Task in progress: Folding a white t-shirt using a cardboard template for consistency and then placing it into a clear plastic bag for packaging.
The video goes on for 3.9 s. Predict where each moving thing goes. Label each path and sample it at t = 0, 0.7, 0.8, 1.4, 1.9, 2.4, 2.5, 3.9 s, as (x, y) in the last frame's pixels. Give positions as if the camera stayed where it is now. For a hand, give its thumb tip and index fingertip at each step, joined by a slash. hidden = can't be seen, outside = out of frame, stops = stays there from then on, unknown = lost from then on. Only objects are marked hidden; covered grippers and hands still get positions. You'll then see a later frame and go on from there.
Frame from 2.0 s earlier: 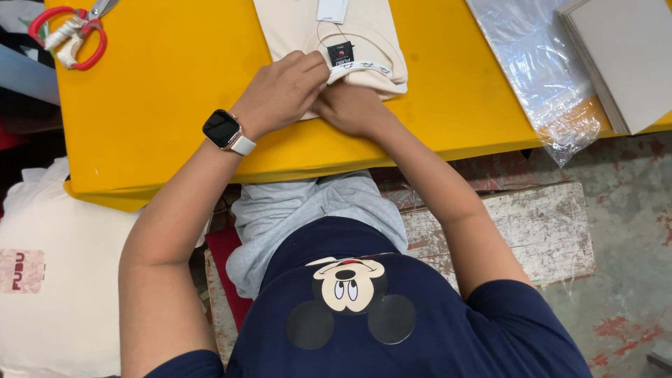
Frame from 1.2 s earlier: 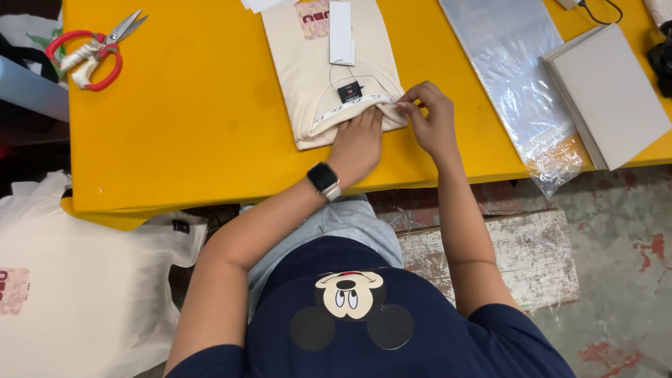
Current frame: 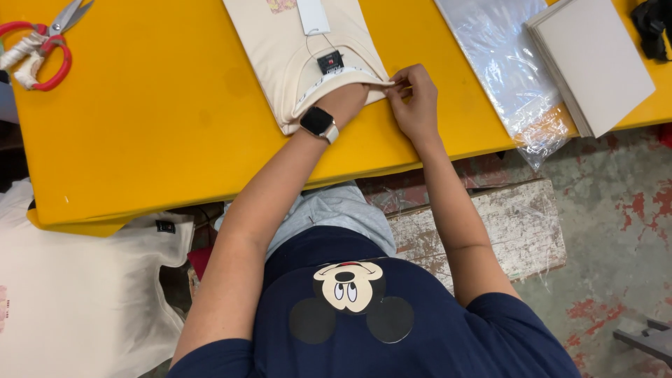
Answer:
folded cream t-shirt with tags: (310, 53) (315, 69) (315, 68) (314, 74) (316, 71) (314, 66) (310, 60) (386, 82)
left hand: (370, 87)/(370, 76) (308, 123)/(287, 94) (300, 123)/(288, 108) (279, 131)/(278, 133) (281, 130)/(280, 126) (280, 131)/(278, 138) (279, 134)/(277, 139) outside
right hand: (389, 89)/(394, 84) (380, 92)/(391, 93) (383, 91)/(394, 93) (392, 98)/(387, 98) (288, 143)/(291, 127) (283, 140)/(293, 121) (304, 159)/(294, 125) (418, 106)/(429, 89)

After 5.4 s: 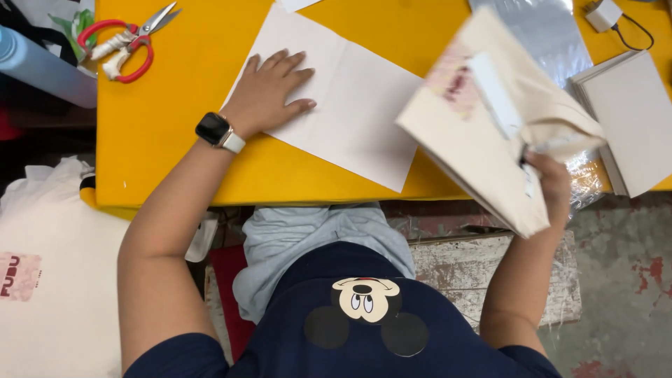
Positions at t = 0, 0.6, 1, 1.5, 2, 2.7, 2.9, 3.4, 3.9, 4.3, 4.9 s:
folded cream t-shirt with tags: (499, 121) (401, 119) (396, 119) (389, 125) (396, 126) (351, 138) (349, 138) (348, 148) stops
white paper sheet: (328, 97) (288, 77) (288, 77) (298, 80) (362, 107) (347, 97) (345, 102) stops
left hand: (313, 103)/(314, 72) (305, 108)/(306, 70) (305, 112)/(305, 70) (262, 91)/(249, 80) (387, 169)/(393, 156) (346, 170)/(338, 143) (346, 175)/(342, 145) (361, 99)/(345, 63) (360, 103)/(345, 64) (328, 106)/(304, 67) (319, 19)/(321, 7)
right hand: (521, 157)/(514, 137) (438, 132)/(439, 121) (432, 133)/(446, 119) (397, 124)/(407, 111) (392, 120)/(398, 113) (382, 207)/(377, 192) (372, 159)/(376, 117) (376, 140)/(371, 116) (343, 82)/(342, 57) (345, 98)/(360, 58) (480, 20)/(483, 26)

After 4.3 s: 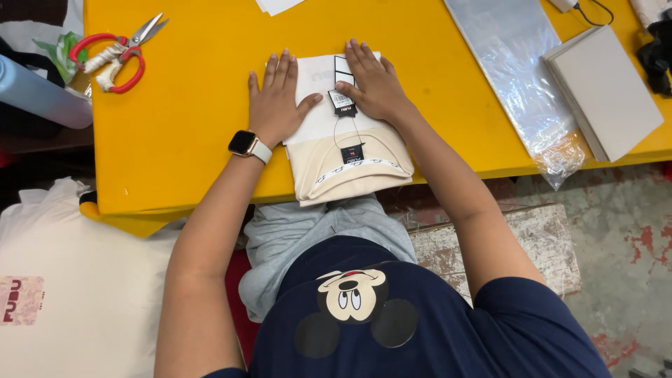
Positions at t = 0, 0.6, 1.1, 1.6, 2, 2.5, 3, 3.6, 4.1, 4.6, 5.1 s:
clear plastic bag: hidden (513, 63) (502, 50) (390, 12) outside outside outside outside (326, 14) (326, 25) (326, 33)
left hand: (320, 90)/(294, 57) (305, 4)/outside (314, 17)/(313, 20) (289, 14)/(290, 8) (304, 18)/(302, 1) (274, 2)/(272, 4) outside (298, 32)/(290, 18) (304, 54)/(320, 49) (285, 62)/(311, 52) (264, 51)/(274, 52)
right hand: (336, 82)/(346, 43) (455, 2)/(458, 7) outside unknown

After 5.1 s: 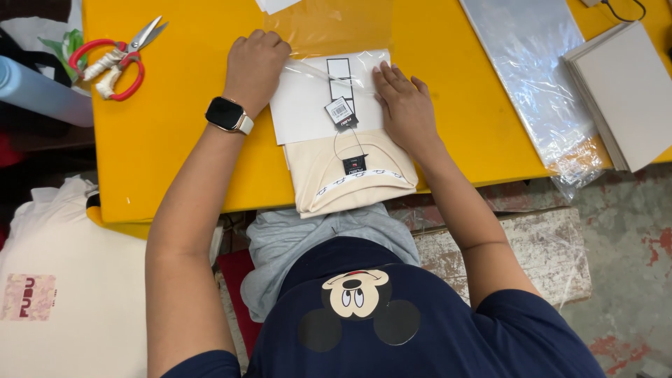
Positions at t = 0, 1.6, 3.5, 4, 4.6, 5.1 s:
clear plastic bag: (331, 42) outside outside outside outside outside
left hand: (266, 60)/(277, 62) outside (306, 9)/(322, 6) outside (318, 16)/outside (336, 23)/outside
right hand: (381, 95)/(376, 71) outside outside (381, 1)/outside (384, 4)/outside (361, 13)/outside

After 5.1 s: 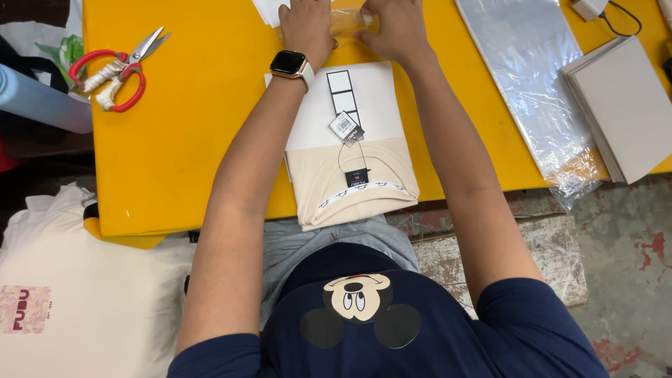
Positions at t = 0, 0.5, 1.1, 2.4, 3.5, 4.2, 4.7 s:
clear plastic bag: (349, 18) (355, 26) (337, 41) (319, 52) (301, 74) (299, 67) (304, 42)
left hand: (333, 41)/outside (315, 39)/(326, 39) (295, 75)/(322, 66) (237, 94)/(245, 96) (235, 119)/(236, 122) (252, 119)/(249, 118) (269, 76)/(276, 32)
right hand: (358, 34)/(366, 15) (399, 41)/(383, 37) (370, 104)/(368, 74) (359, 109)/(346, 83) (309, 188)/(290, 161) (350, 100)/(346, 98) (356, 35)/(348, 30)

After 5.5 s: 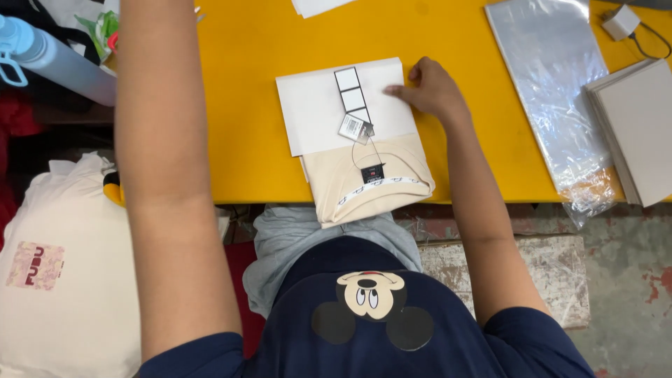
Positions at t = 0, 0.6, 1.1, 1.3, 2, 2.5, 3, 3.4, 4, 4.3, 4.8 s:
folded cream t-shirt with tags: (357, 145) (368, 140) (394, 97) (391, 87) (384, 112) (382, 117) (375, 111) (376, 114) (417, 102) (423, 101) (431, 105)
white paper sheet: (345, 106) (358, 104) (385, 63) (364, 60) (346, 104) (347, 109) (339, 99) (341, 100) (397, 70) (405, 67) (424, 74)
clear plastic bag: (290, 32) (267, 34) (214, 25) (231, 14) (251, 5) (277, 29) (279, 52) (291, 68) (358, 45) (374, 41) (413, 76)
right hand: (390, 79)/(416, 79) (398, 87)/(416, 86) (433, 47)/(440, 23) (413, 32)/(412, 1) (358, 56)/(368, 3) (363, 54)/(353, 33) (358, 55)/(358, 35) (360, 54)/(362, 38) (446, 49)/(427, 3) (475, 61)/(448, 63) (466, 168)/(477, 135)

